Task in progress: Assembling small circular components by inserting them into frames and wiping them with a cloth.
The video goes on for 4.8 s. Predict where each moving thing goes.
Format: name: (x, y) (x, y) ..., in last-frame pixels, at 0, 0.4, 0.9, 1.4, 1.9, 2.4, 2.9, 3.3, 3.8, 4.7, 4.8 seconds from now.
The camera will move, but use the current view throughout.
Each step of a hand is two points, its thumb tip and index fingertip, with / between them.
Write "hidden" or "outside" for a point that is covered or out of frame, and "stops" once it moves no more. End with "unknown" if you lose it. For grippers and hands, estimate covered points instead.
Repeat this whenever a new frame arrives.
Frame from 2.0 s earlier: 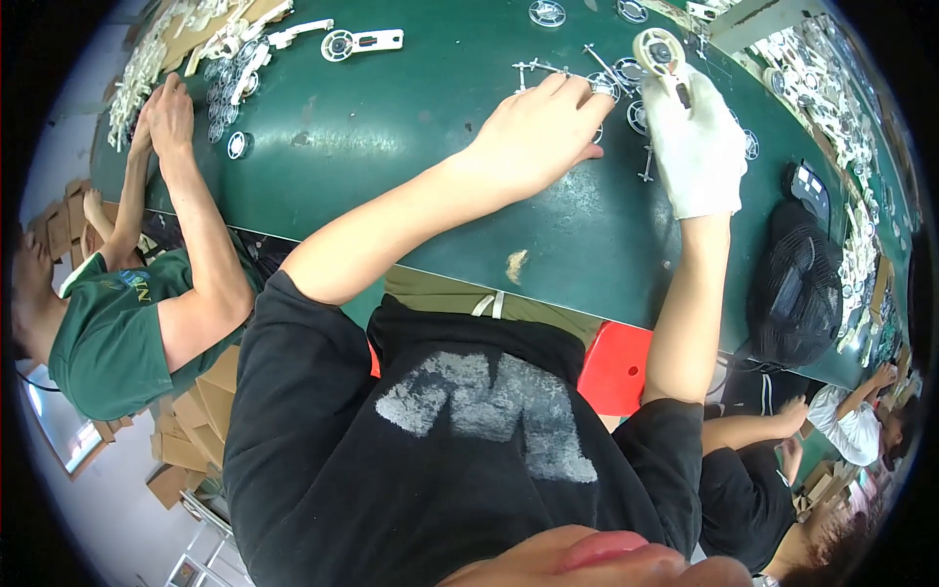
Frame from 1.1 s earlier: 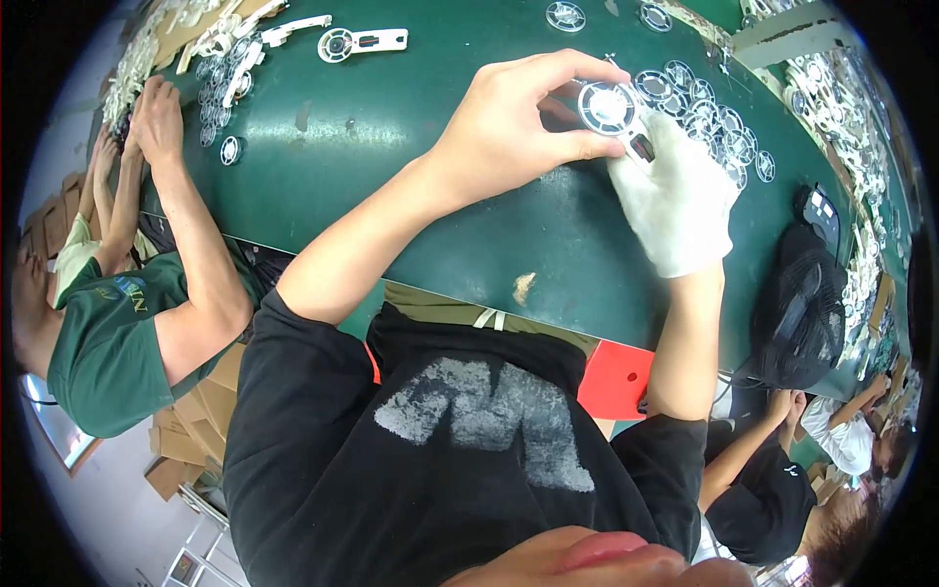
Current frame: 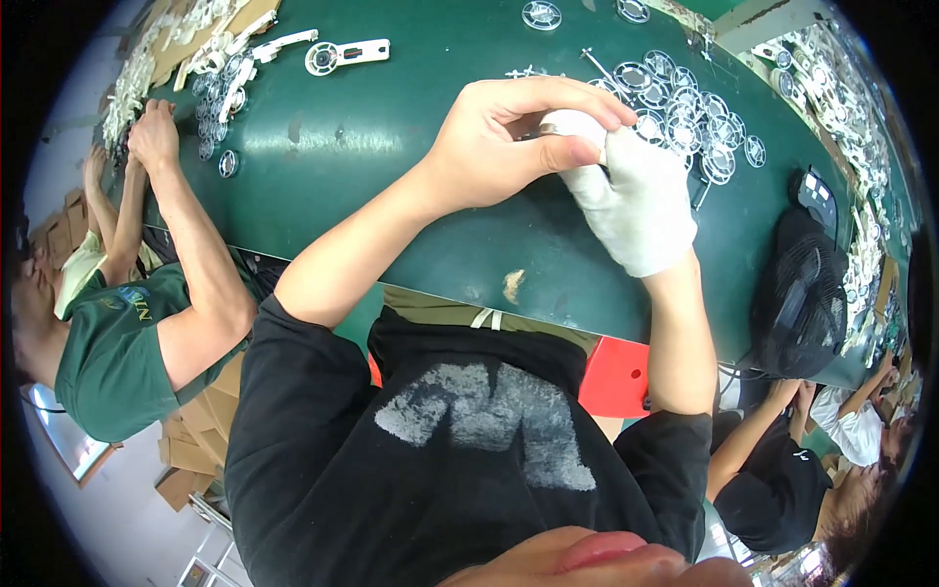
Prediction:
white mini fan frame: (345, 54) (345, 54) (374, 45) (649, 84) (608, 127) (590, 127) (534, 111) (539, 67) outside stops
round chrome fan grille: (541, 15) (541, 15) (541, 15) (539, 10) (586, 98) (579, 113) (555, 118) (559, 46) hidden hidden hidden
left hand: (597, 148)/(613, 125) outside (384, 63)/(381, 27) (563, 16)/outside (594, 97)/(611, 75) (570, 147)/(601, 88) (580, 141)/(607, 108) (577, 37)/(578, 38) outside outside outside
right hand: (550, 154)/(552, 123) (599, 106)/(608, 79) (586, 122)/(591, 82) (631, 93)/(648, 84) (585, 125)/(607, 112) (582, 147)/(592, 139) (553, 143)/(547, 114) (594, 120)/(611, 90) (568, 153)/(561, 124) (533, 185)/(521, 157) (532, 180)/(525, 156)

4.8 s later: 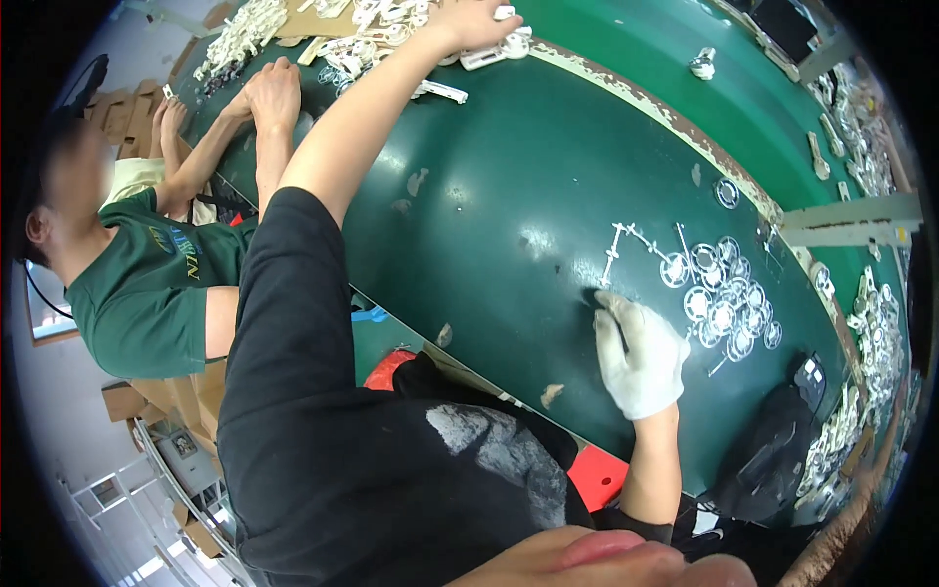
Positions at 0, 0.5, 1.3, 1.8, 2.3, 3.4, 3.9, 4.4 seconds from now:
white mini fan frame: hidden (577, 98) (693, 273) (741, 273) (684, 262) (684, 288) (672, 300) hidden
white mini fan frame: (499, 50) (546, 138) (568, 164) stops
round chrome fan grille: (675, 270) (675, 270) (671, 263) (670, 260) (638, 222) (675, 263) (655, 292) hidden
left hand: (518, 21)/(504, 3) (580, 110)/(580, 77) (694, 255)/(701, 228) (664, 280)/(678, 248) (645, 209)/(654, 212) (659, 293)/(697, 257) (656, 314)/(698, 297) (675, 50)/(675, 49)
right hand: (603, 318)/(606, 299) (601, 298)/(603, 283) (695, 282)/(708, 258) (733, 282)/(740, 270) (682, 278)/(683, 277) (666, 293)/(694, 276) (647, 301)/(645, 280) (676, 284)/(695, 262)

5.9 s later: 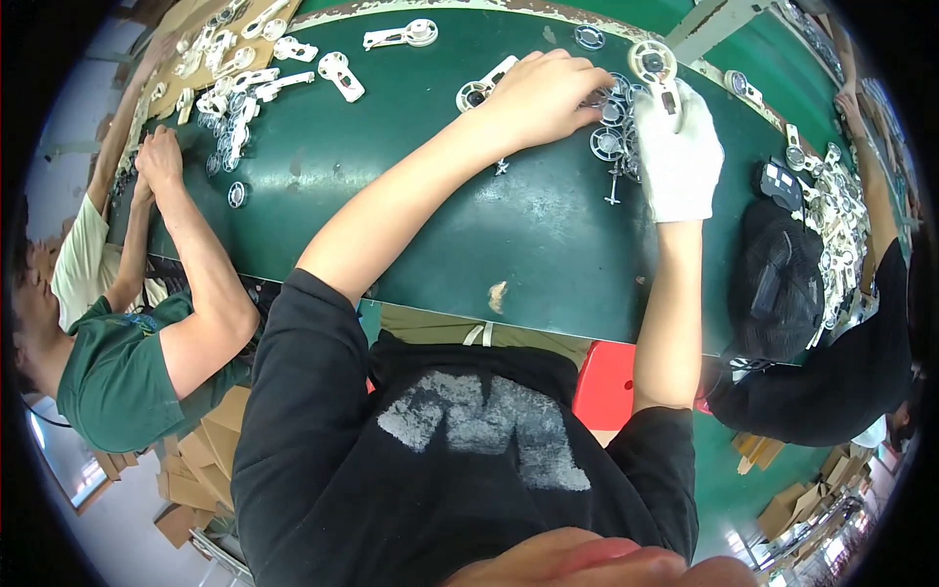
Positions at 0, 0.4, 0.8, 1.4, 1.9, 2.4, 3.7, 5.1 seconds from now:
white mini fan frame: (660, 76) (616, 94) (561, 139) (570, 136) (565, 142) (569, 148) hidden hidden
white mini fan frame: (486, 85) (486, 85) (486, 85) (486, 85) (486, 85) (486, 85) (486, 85) (572, 126)
round chrome fan grille: (605, 106) (554, 108) (535, 124) (545, 119) (539, 125) (542, 133) hidden hidden
round chrome fan grille: (590, 37) (590, 37) (590, 37) (590, 37) (590, 37) (590, 37) (590, 37) (552, 118)
left hand: (598, 113)/(608, 82) (560, 135)/(579, 89) (543, 157)/(546, 96) (527, 147)/(554, 93) (521, 150)/(550, 114) (534, 159)/(551, 104) (511, 23)/outside (545, 138)/(567, 89)
right hand: (641, 89)/(668, 82) (608, 110)/(627, 95) (551, 158)/(567, 132) (554, 155)/(572, 130) (549, 155)/(564, 132) (543, 162)/(546, 153) (548, 145)/(552, 125) (569, 132)/(584, 119)

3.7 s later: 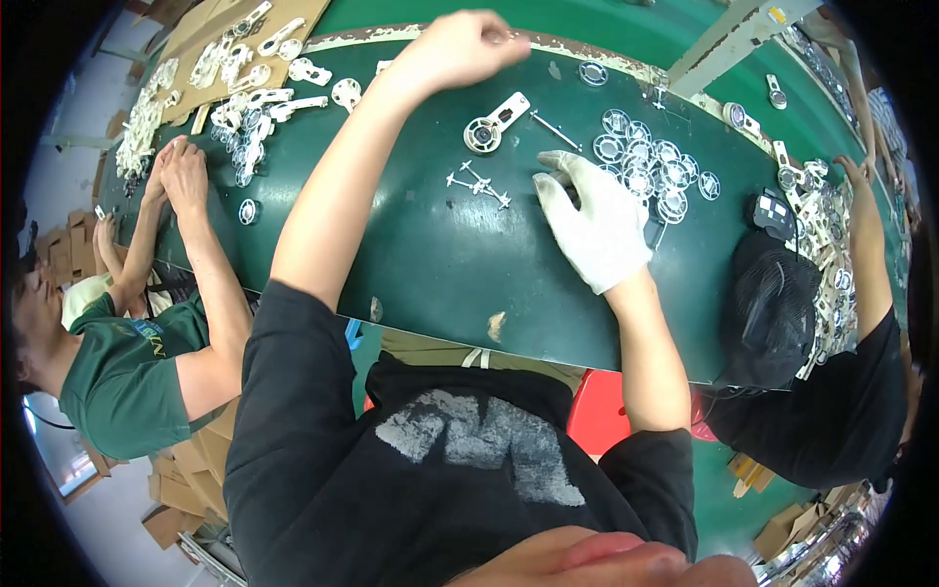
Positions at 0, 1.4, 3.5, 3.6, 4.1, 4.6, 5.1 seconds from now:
white mini fan frame: (494, 125) (575, 167) hidden hidden hidden hidden hidden
white mini fan frame: (384, 68) (384, 68) (384, 68) (422, 73) (621, 131) (662, 122) (570, 152)
round chrome fan grille: (593, 72) (555, 155) hidden hidden hidden hidden hidden
round chrome fan grille: hidden hidden hidden hidden hidden (595, 184) (552, 179)
left hand: (520, 57)/(505, 31) (547, 175)/(570, 130) outside (470, 39)/(468, 20) (619, 142)/(593, 104) (579, 205)/(581, 181) (551, 175)/(548, 157)
right hand: (550, 182)/(554, 161) (571, 169)/(586, 155) (553, 176)/(561, 151) (555, 180)/(562, 157) (604, 142)/(619, 121) (658, 135)/(646, 122) (574, 155)/(580, 129)

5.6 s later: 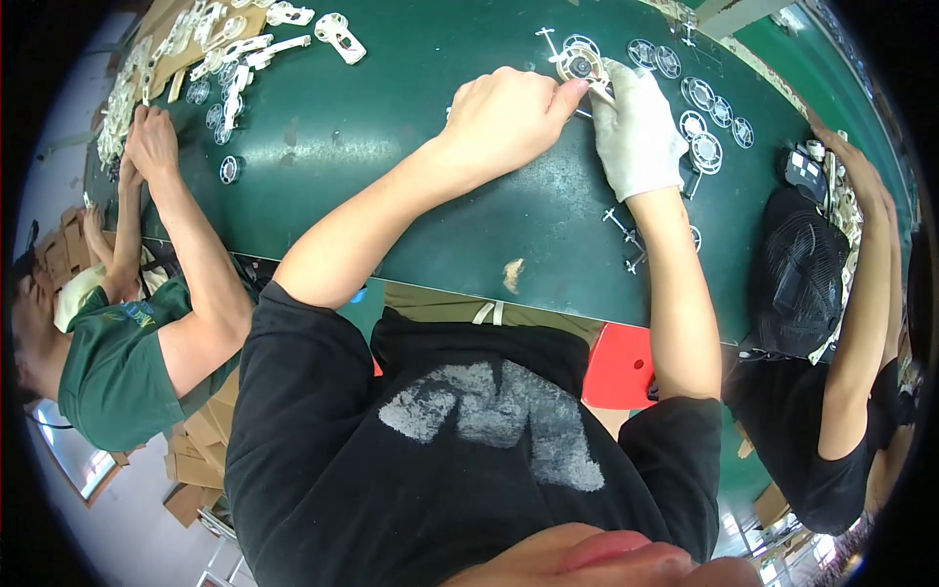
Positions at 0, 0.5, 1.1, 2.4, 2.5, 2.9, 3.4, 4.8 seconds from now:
white mini fan frame: (590, 73) (599, 70) (606, 79) (607, 109) (610, 123) (578, 108) (574, 101) (557, 83)
round chrome fan grille: (564, 103) (557, 93) (567, 71) (585, 110) (579, 108) (554, 102) (548, 94) hidden
left hand: (582, 88)/(539, 115) (572, 96)/(561, 78) (571, 70)/(571, 54) (577, 129)/(608, 81) (582, 142)/(617, 90) (590, 121)/(607, 98) (591, 110)/(600, 100) (540, 92)/(569, 62)
right hand: (595, 90)/(599, 63) (602, 84)/(609, 60) (604, 85)/(615, 62) (587, 127)/(583, 108) (571, 133)/(569, 129) (543, 130)/(552, 116) (544, 129)/(555, 124) (554, 130)/(563, 95)

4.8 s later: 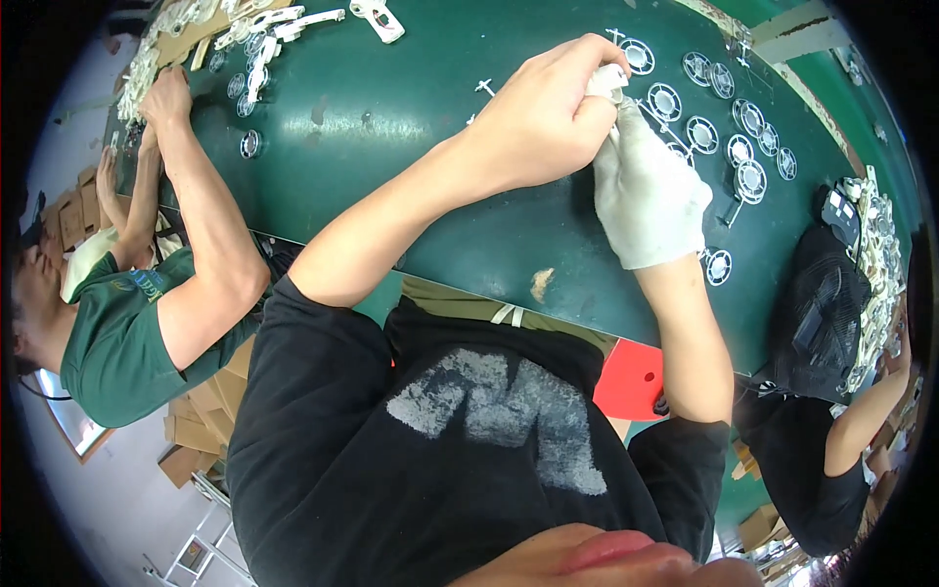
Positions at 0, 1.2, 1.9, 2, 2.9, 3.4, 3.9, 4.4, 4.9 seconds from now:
white mini fan frame: (609, 88) (632, 88) (642, 110) (631, 110) (702, 84) (678, 102) (651, 138) (647, 131) (643, 120)
round chrome fan grille: hidden (577, 83) (589, 104) (584, 105) (594, 133) (587, 138) (629, 118) (629, 106) (633, 127)
left hand: (591, 95)/(624, 67) (606, 95)/(640, 62) (629, 121)/(640, 84) (622, 118)/(626, 87) (603, 164)/(620, 111) (586, 151)/(601, 108) (619, 143)/(632, 84) (614, 130)/(636, 81) (652, 151)/(672, 106)
right hand: (599, 137)/(613, 101) (627, 116)/(609, 169) (617, 130)/(637, 116) (614, 136)/(632, 109) (672, 104)/(676, 102) (667, 120)/(671, 111) (639, 150)/(643, 128) (630, 152)/(634, 143) (615, 142)/(606, 126)

